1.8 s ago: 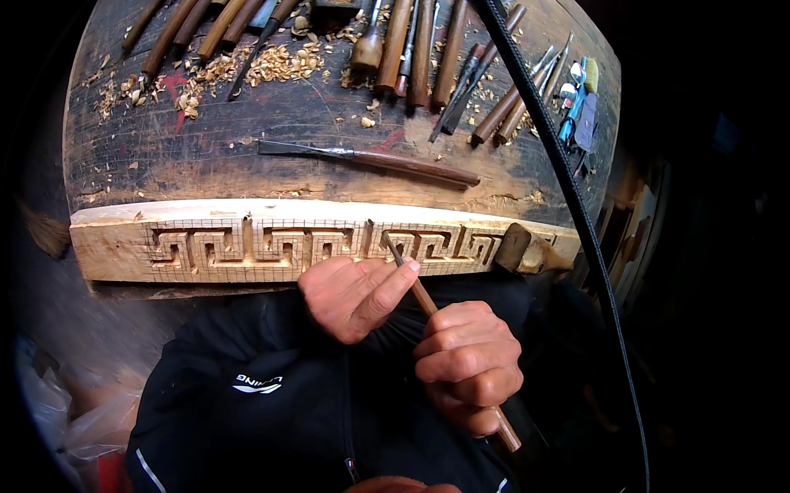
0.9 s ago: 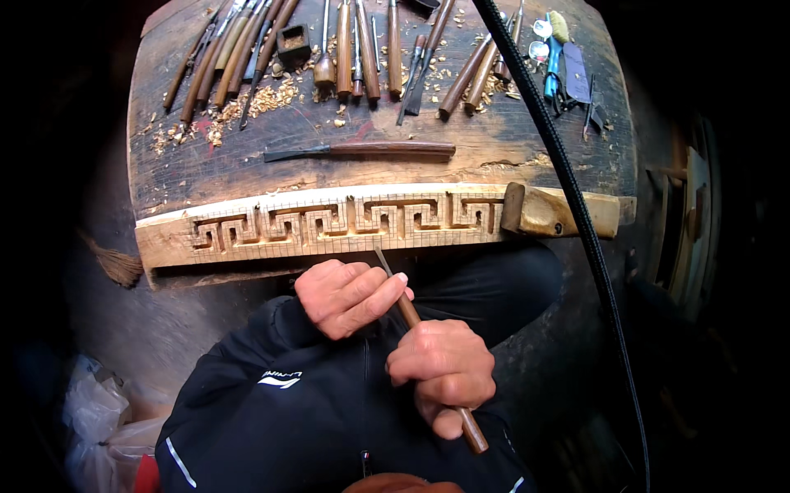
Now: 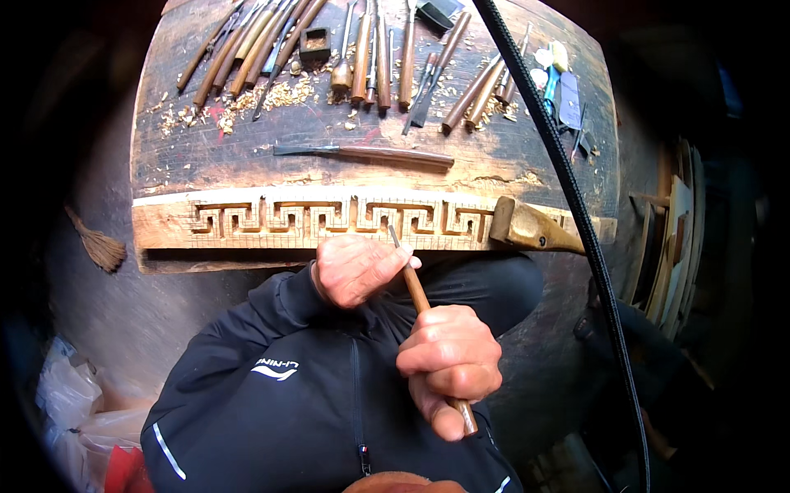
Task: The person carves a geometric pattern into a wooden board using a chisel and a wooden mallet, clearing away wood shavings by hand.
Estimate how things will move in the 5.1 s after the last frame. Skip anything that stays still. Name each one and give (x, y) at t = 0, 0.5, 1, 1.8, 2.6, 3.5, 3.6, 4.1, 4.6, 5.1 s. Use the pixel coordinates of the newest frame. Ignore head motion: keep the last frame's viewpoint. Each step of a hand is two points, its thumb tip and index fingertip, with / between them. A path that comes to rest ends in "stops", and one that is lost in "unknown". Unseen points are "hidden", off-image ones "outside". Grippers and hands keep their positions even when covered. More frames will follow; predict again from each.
narrow carving chisel with wooden handle: (423, 308) (428, 300) (425, 293) (416, 271) (416, 276) (441, 276) (442, 277) (442, 274) (407, 236) (412, 299)
left hand: (398, 268)/(409, 252) (399, 267)/(408, 242) (399, 263)/(408, 236) (401, 257)/(406, 230) (401, 266)/(407, 239) (401, 261)/(411, 233) (402, 262)/(412, 233) (401, 262)/(411, 231) (398, 252)/(401, 217) (395, 268)/(409, 250)
right hand: (448, 450)/(428, 378) (483, 437)/(437, 369) (478, 433)/(438, 361) (428, 370)/(421, 338) (484, 355)/(438, 330) (554, 367)/(466, 337) (555, 370)/(467, 340) (560, 364)/(470, 334) (479, 265)/(423, 279) (428, 423)/(413, 367)

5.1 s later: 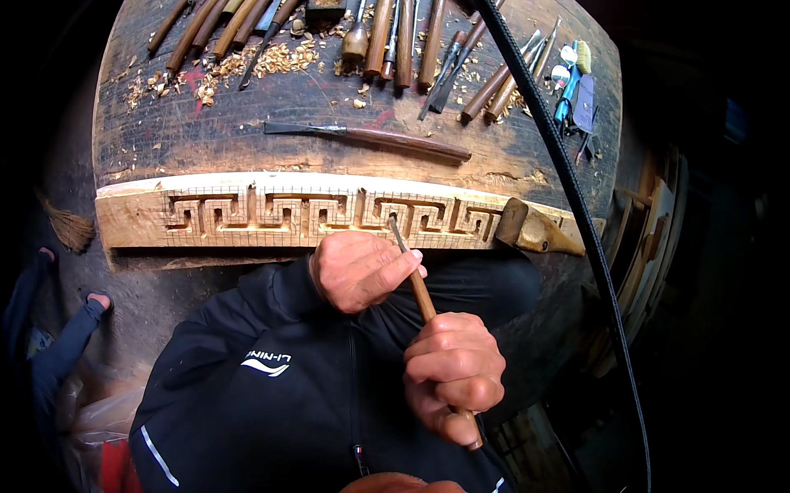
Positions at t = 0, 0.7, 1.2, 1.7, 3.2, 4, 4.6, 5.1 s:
narrow carving chisel with wooden handle: (428, 316) (427, 318) (425, 315) (426, 256) (442, 300) (438, 307) (434, 302) (433, 301)
left hand: (398, 268)/(421, 256) (402, 267)/(412, 257) (402, 263)/(412, 254) (411, 244)/(412, 229) (412, 261)/(424, 239) (413, 272)/(425, 251) (403, 265)/(424, 244) (405, 268)/(424, 244)
right hand: (460, 452)/(430, 387) (447, 475)/(434, 391) (443, 477)/(435, 389) (495, 344)/(454, 331) (520, 438)/(458, 374) (510, 428)/(452, 380) (480, 427)/(443, 376) (480, 441)/(441, 378)

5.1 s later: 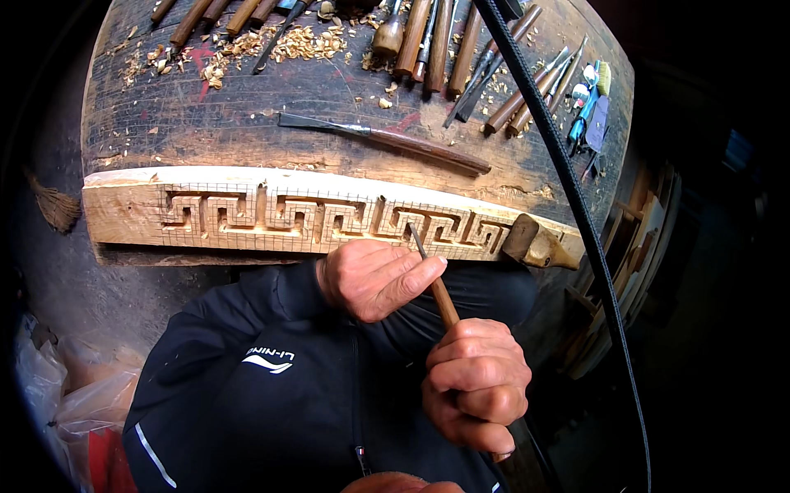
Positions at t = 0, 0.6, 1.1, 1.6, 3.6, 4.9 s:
narrow carving chisel with wooden handle: (451, 319) (454, 312) (449, 326) (455, 292) (477, 318) (466, 334)
left hand: (415, 276)/(441, 257) (422, 276)/(442, 255) (419, 284)/(436, 266) (417, 274)/(441, 248) (416, 285)/(441, 259) (430, 291)/(437, 276)
right hand: (499, 458)/(456, 394) (545, 426)/(476, 388) (490, 458)/(455, 398) (541, 412)/(476, 363) (590, 417)/(511, 386) (504, 415)/(489, 407)

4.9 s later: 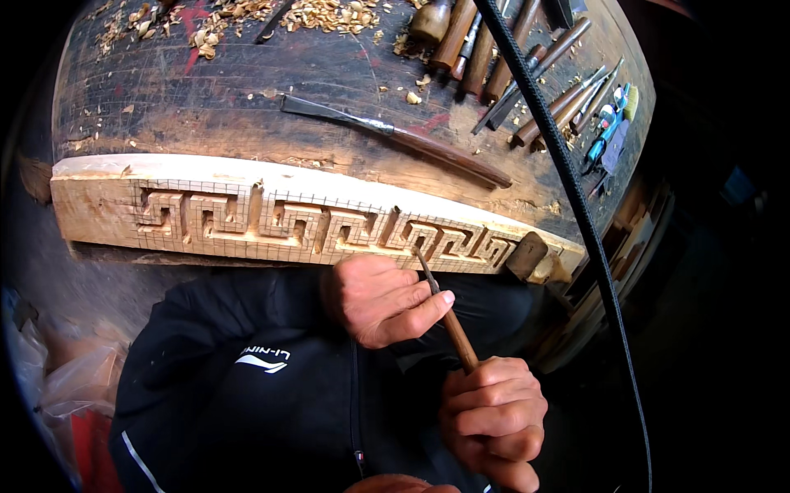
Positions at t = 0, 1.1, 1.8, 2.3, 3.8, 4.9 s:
narrow carving chisel with wooden handle: (470, 364) (466, 368) (476, 360) (474, 340) (466, 338) (445, 338)
left hand: (431, 304)/(444, 297) (428, 313)/(441, 304) (428, 307)/(450, 294) (421, 299)/(446, 278) (423, 300)/(450, 273) (430, 300)/(436, 285)
right hand: (504, 454)/(485, 436) (533, 477)/(484, 443) (555, 486)/(496, 439) (586, 462)/(504, 419) (553, 472)/(490, 419) (456, 488)/(446, 416)

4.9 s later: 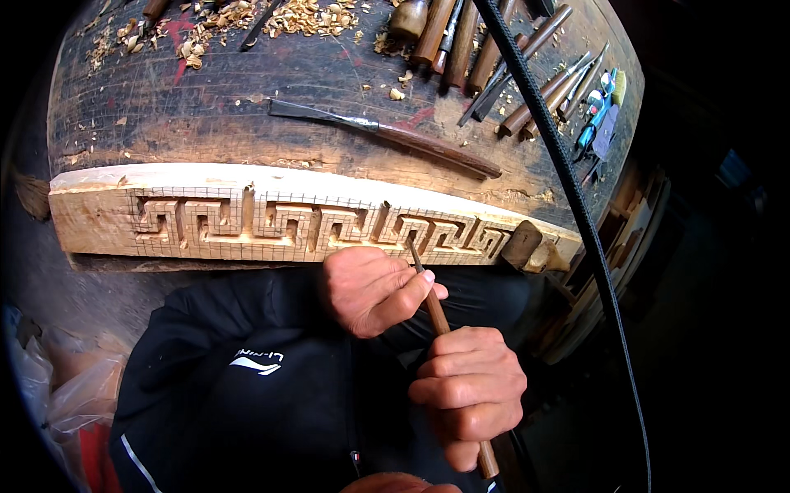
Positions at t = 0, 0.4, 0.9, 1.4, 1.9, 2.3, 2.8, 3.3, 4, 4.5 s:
narrow carving chisel with wooden handle: (442, 329) (440, 334) (463, 311) (445, 330) (454, 316) (459, 307) (448, 361) (407, 360) (536, 296) (491, 321)
left hand: (426, 294)/(431, 277) (426, 299)/(431, 282) (423, 278)/(436, 263) (418, 291)/(431, 276) (417, 278)/(434, 269) (414, 275)/(436, 263) (389, 306)/(441, 304) (340, 291)/(372, 290) (426, 256)/(444, 242) (430, 282)/(468, 277)
right hand: (460, 480)/(447, 407) (442, 488)/(438, 415) (514, 441)/(478, 393) (455, 479)/(442, 411) (504, 456)/(483, 396) (505, 449)/(478, 391) (471, 479)/(451, 422) (410, 437)/(402, 363) (534, 308)/(538, 290) (521, 340)/(490, 313)

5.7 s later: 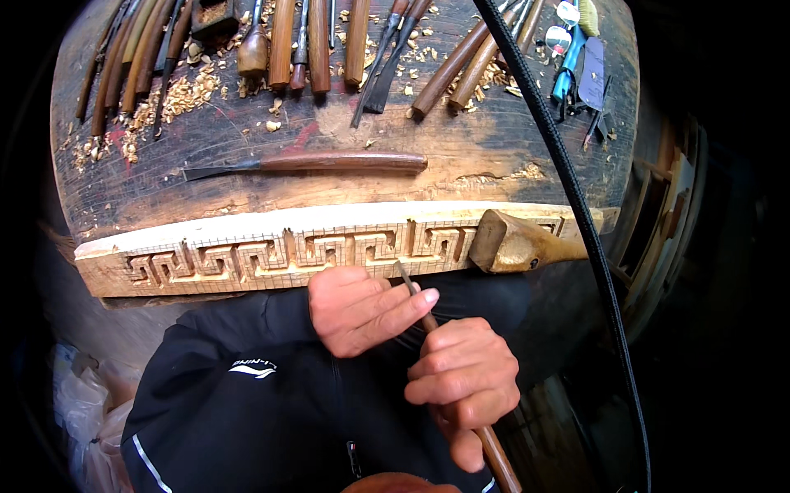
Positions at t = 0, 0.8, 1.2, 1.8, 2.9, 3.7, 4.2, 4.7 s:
narrow carving chisel with wooden handle: (433, 329) (436, 318) (437, 315) (440, 313) (432, 309) (437, 328) (428, 315) (427, 311)
left hand: (397, 315)/(434, 292) (414, 303)/(429, 278) (415, 303)/(431, 276) (419, 304)/(431, 275) (413, 301)/(424, 271) (405, 308)/(427, 280) (397, 301)/(425, 276) (402, 302)/(423, 275)
right hand: (478, 477)/(456, 402) (510, 453)/(461, 390) (518, 451)/(464, 389) (532, 439)/(467, 386) (524, 429)/(455, 385) (490, 467)/(449, 403) (491, 452)/(447, 387) (497, 450)/(448, 386)

